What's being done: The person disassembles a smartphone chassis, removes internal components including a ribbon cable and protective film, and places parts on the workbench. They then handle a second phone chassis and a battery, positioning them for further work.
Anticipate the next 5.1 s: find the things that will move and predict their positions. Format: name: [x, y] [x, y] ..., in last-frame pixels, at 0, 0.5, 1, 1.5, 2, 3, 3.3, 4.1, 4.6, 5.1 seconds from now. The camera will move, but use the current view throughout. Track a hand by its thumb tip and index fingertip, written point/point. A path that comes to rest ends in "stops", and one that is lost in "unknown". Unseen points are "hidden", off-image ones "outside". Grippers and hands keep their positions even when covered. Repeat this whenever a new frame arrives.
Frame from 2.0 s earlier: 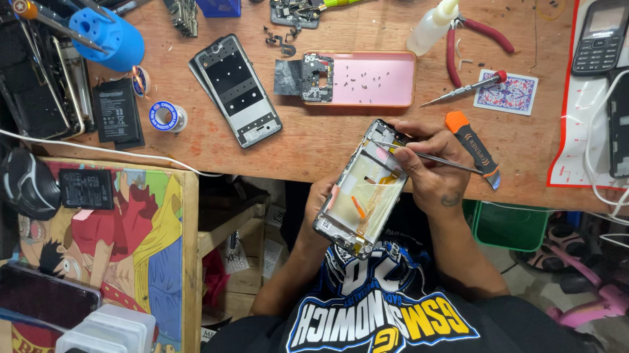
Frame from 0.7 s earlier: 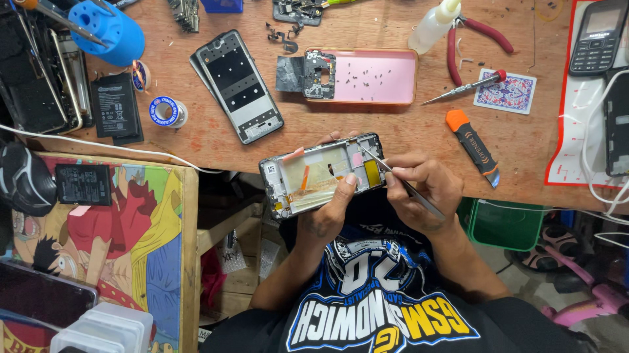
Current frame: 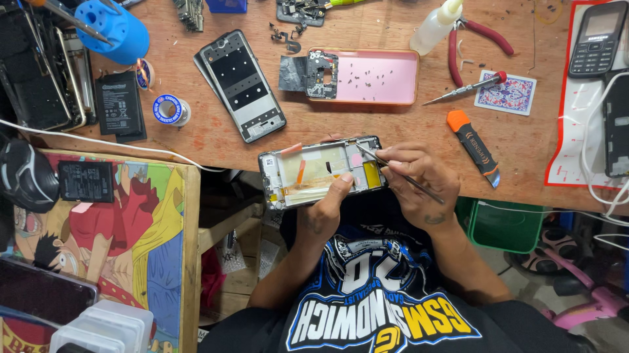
open smartphone chassis: [322, 173] [323, 173] [325, 174] [327, 178] [329, 173] [334, 170] [334, 167] [332, 162] [322, 166] [316, 156]
metal tweezers: [399, 174] [399, 176] [398, 177] [400, 172] [416, 161] [416, 153] [420, 147] [423, 159] [441, 154] [421, 142]
orange ribbon cable: [308, 188] [309, 188] [310, 190] [313, 195] [312, 184] [317, 180] [316, 176] [315, 167] [306, 173] [300, 167]
translucent protective film: [314, 176] [315, 176] [317, 177] [319, 181] [319, 175] [325, 171] [324, 167] [324, 159] [314, 166] [307, 157]
small thin flex cable: hidden hidden hidden hidden hidden [366, 145] [371, 133] [376, 149] [371, 146] hidden
left hand: [346, 177]/[349, 174] [346, 179]/[351, 180] [349, 181]/[354, 177] [353, 184]/[356, 182] [348, 185]/[350, 193] [353, 181]/[359, 185] [349, 179]/[353, 155] [346, 181]/[359, 148] [341, 180]/[345, 143] [344, 168]/[346, 154]
right hand: [383, 171]/[393, 167] [388, 174]/[393, 173] [387, 175]/[394, 175] [390, 171]/[398, 170] [404, 166]/[412, 157] [415, 156]/[415, 149] [414, 147]/[417, 141] [407, 155]/[407, 153] [424, 152]/[429, 144] [410, 146]/[410, 132]

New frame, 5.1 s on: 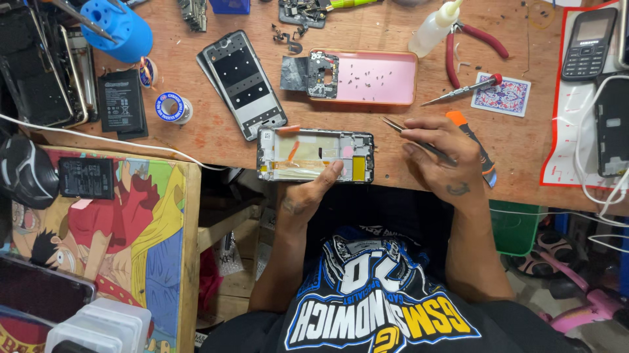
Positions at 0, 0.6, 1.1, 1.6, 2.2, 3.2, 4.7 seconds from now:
open smartphone chassis: [316, 156] [325, 149] [347, 148] [384, 134] [379, 115] [346, 152] [358, 145]
metal tweezers: [420, 142] [415, 139] [406, 126] stops
orange ribbon cable: [300, 167] [310, 159] [332, 158] [367, 143] [390, 130] [357, 141] hidden
translucent protective film: [307, 157] [317, 149] [338, 149] [375, 133] [379, 127] [357, 164] [368, 155]
left hand: [343, 169]/[345, 154] [326, 172]/[327, 145] [354, 171]/[356, 147] [324, 150]/[331, 120] [369, 169]/[359, 146] [339, 132]/[361, 118] [357, 146]/[369, 122]
right hand: [408, 146]/[409, 133] [413, 150]/[415, 134] [385, 186]/[412, 127] [398, 169]/[433, 110] [396, 157]/[410, 109] [371, 167]/[371, 158] [376, 149]/[381, 143]

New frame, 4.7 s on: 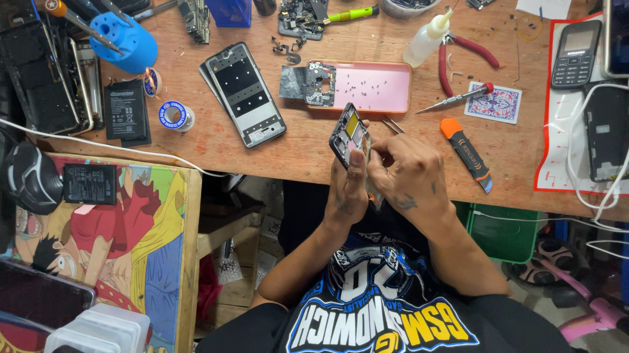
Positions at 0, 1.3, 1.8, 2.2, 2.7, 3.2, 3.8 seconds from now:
orange ribbon cable: hidden [365, 157] [361, 159] [368, 159] [359, 149] [358, 151] [368, 145]
left hand: [355, 153]/[367, 130] [331, 146]/[365, 127] [328, 143]/[361, 121] [348, 155]/[373, 127] [316, 136]/[362, 117] [320, 140]/[362, 116] [347, 141]/[372, 116]
right hand: [374, 155]/[378, 150] [372, 157]/[376, 153] [383, 160]/[384, 157] [384, 159]/[386, 162] [376, 181]/[377, 143] [381, 165]/[373, 154] [383, 161]/[385, 160]

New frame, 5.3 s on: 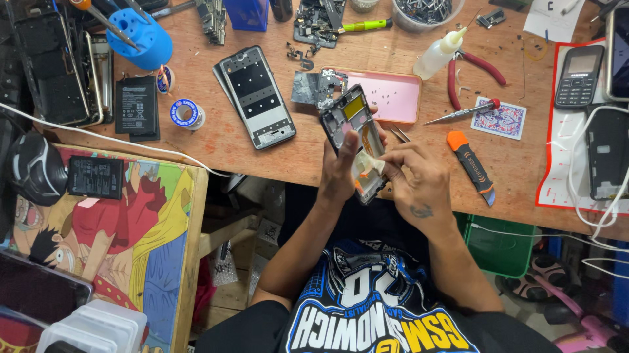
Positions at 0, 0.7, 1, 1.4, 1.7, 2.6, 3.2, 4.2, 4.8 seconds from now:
open smartphone chassis: [356, 143] [360, 141] [356, 137] [367, 138] [366, 153] [368, 161] stops
orange ribbon cable: [369, 144] [375, 149] [373, 147] [379, 140] [381, 166] [377, 175] stops
translucent protective film: [368, 165] [368, 165] [363, 159] [365, 156] [355, 164] [359, 170] stops
left hand: [349, 135]/[373, 109] [356, 139]/[378, 110] [357, 136]/[376, 120] [374, 148]/[371, 132] [369, 157]/[371, 140] [369, 164]/[370, 144] [373, 170]/[376, 148] stops
right hand: [384, 163]/[383, 158] [379, 169]/[383, 166] [366, 179]/[371, 164] [376, 171]/[379, 164] [394, 147]/[395, 135] [387, 151]/[389, 145] [388, 157]/[393, 152] [388, 156]/[388, 150] [389, 162]/[391, 158]

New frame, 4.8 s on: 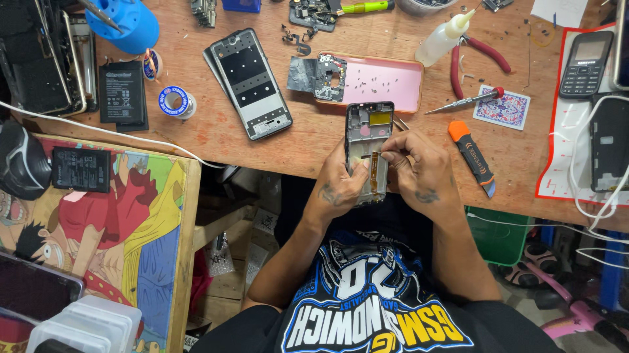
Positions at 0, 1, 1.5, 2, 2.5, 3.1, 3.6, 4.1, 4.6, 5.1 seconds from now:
open smartphone chassis: [368, 153] [362, 148] [367, 146] [363, 142] [363, 143] [322, 142] [316, 143] stops
orange ribbon cable: [374, 171] [373, 170] [378, 168] [387, 165] [410, 178] [415, 153] [370, 140] [363, 141] [369, 146] [383, 142]
translucent protective film: [358, 165] [352, 157] [357, 156] [355, 153] [354, 153] [318, 163] stops
left hand: [368, 161]/[371, 138] [360, 155]/[366, 132] [368, 154]/[371, 129] [363, 150]/[367, 125] [364, 149]/[366, 122] [325, 150]/[325, 132] [318, 151]/[320, 134] stops
right hand: [388, 153]/[390, 148] [383, 166]/[388, 134] [389, 163]/[381, 154] [388, 166]/[385, 163] [395, 179]/[389, 175] [418, 146]/[416, 134] [376, 141]/[378, 136] [367, 150]/[374, 136] [375, 148]/[382, 144] [390, 142]/[393, 133]

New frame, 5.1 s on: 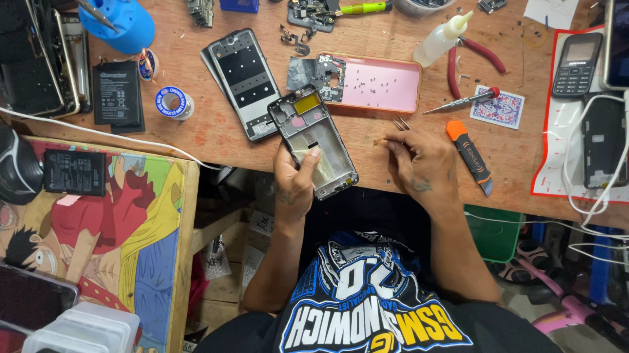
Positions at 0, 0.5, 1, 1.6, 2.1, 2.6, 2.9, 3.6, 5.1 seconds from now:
open smartphone chassis: [313, 142] [316, 144] [314, 145] [327, 144] [335, 141] [336, 153] [338, 148] [310, 143] [305, 143]
metal tweezers: [404, 126] [417, 142] [443, 129] [456, 121] [465, 130] [465, 130] [465, 130] [465, 130] hidden
orange ribbon cable: [381, 142] hidden hidden [421, 139] stops
translucent protective film: [313, 165] [315, 166] [313, 167] [323, 164] [333, 164] [342, 170] [345, 164] [321, 155] [320, 159]
plastic squeeze bottle: [440, 40] [440, 40] [440, 40] [440, 40] [440, 40] [440, 40] [440, 40] [440, 40] [423, 136]
left hand: [314, 151]/[317, 135] [317, 151]/[319, 132] [314, 150]/[316, 131] [330, 150]/[307, 114] [336, 147]/[331, 127] [359, 201]/[354, 152] [366, 190]/[366, 170] [343, 176]/[337, 138] [338, 172]/[333, 157]
right hand: [388, 142]/[391, 133] [435, 124]/[432, 122] [450, 128]/[448, 126] [432, 135]/[438, 129] [376, 165]/[372, 150] [381, 165]/[372, 151] [425, 141]/[427, 129] [444, 120]/[467, 98] [423, 154]/[418, 122]

